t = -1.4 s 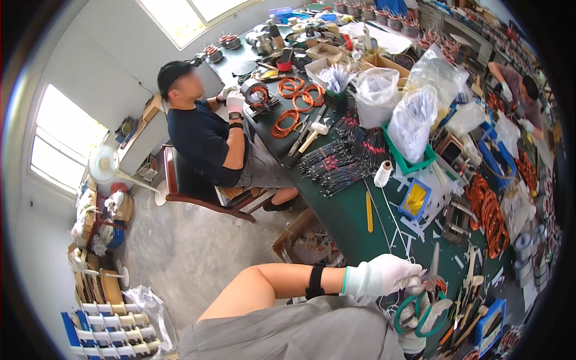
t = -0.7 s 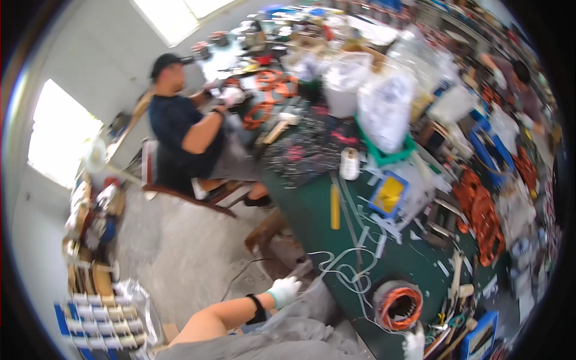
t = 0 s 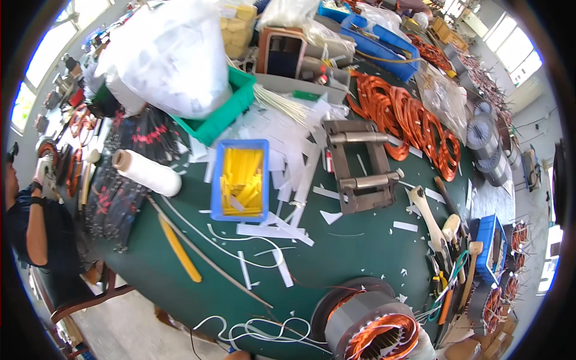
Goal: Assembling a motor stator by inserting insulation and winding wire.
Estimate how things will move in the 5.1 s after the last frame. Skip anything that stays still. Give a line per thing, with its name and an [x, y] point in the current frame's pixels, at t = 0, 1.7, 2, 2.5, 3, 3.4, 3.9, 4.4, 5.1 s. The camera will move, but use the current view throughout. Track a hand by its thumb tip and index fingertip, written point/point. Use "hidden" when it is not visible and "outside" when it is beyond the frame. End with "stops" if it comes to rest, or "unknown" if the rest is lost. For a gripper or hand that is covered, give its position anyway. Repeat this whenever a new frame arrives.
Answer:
white binding cord: [256, 330] hidden outside [346, 350] [332, 316] [335, 330] [346, 357] outside outside

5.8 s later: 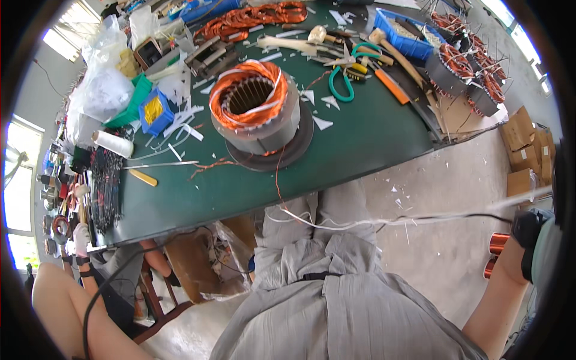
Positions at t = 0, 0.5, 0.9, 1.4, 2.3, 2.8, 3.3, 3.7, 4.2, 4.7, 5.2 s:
white binding cord: [351, 223] [356, 177] [365, 201] [390, 187] [346, 191] [339, 198] [355, 195] [355, 199] hidden hidden hidden
metal lacing needle: hidden hidden hidden hidden hidden [309, 226] [331, 225] [318, 237] [296, 166] [279, 150] [273, 158]
left hand: outside outside/[167, 339] [175, 336]/[151, 309] [141, 264]/[114, 226] [228, 126]/[231, 100] [252, 123]/[245, 103] [251, 84]/[255, 57] [235, 130]/[236, 94] [248, 152]/[245, 108] [259, 147]/[251, 99] [240, 147]/[239, 102]
right hand: [502, 185]/[499, 140] [518, 139]/[515, 93] [520, 149]/[521, 102] [523, 132]/[528, 84] [364, 225]/[352, 217] [318, 235]/[307, 235] [340, 234]/[331, 240] [331, 243]/[323, 249] [307, 185]/[287, 186] [291, 165]/[271, 167] [289, 169]/[267, 176]

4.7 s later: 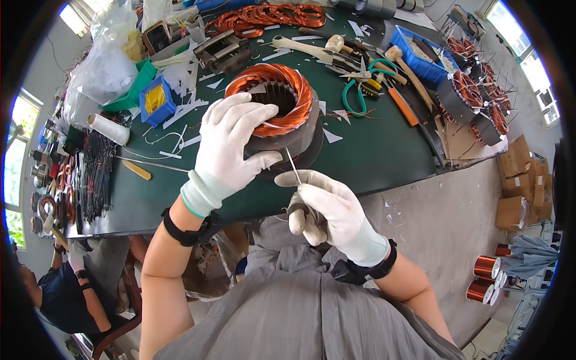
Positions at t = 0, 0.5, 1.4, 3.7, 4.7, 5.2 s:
white binding cord: hidden hidden hidden [313, 174] [357, 188] [364, 245]
metal lacing needle: [293, 167] [286, 175] [271, 125] hidden hidden hidden
left hand: [270, 159]/[269, 109] [250, 157]/[257, 111] [264, 144]/[266, 129] [274, 182]/[284, 179] [282, 170]/[296, 166] [286, 223]/[290, 222]
right hand: [305, 185]/[282, 183] [302, 189]/[277, 192] [275, 143]/[283, 131] [470, 250]/[473, 240] [445, 271]/[438, 277] [481, 263]/[480, 255]

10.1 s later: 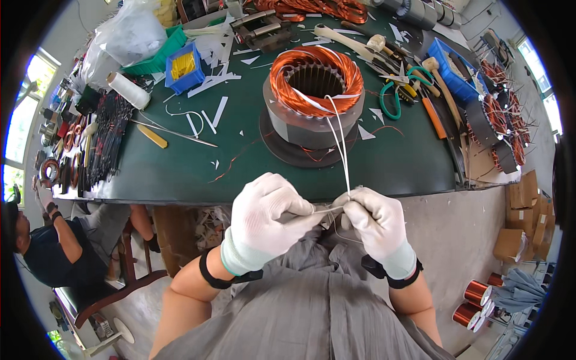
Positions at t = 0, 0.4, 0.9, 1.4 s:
white binding cord: [342, 153] [336, 157] [331, 156] [330, 158]
left hand: [315, 212]/[304, 212] [319, 227]/[292, 221] [310, 210]/[321, 182] [327, 204]/[341, 193]
right hand: [340, 208]/[334, 208] [340, 216]/[337, 219] [358, 196]/[345, 214] [357, 198]/[352, 220]

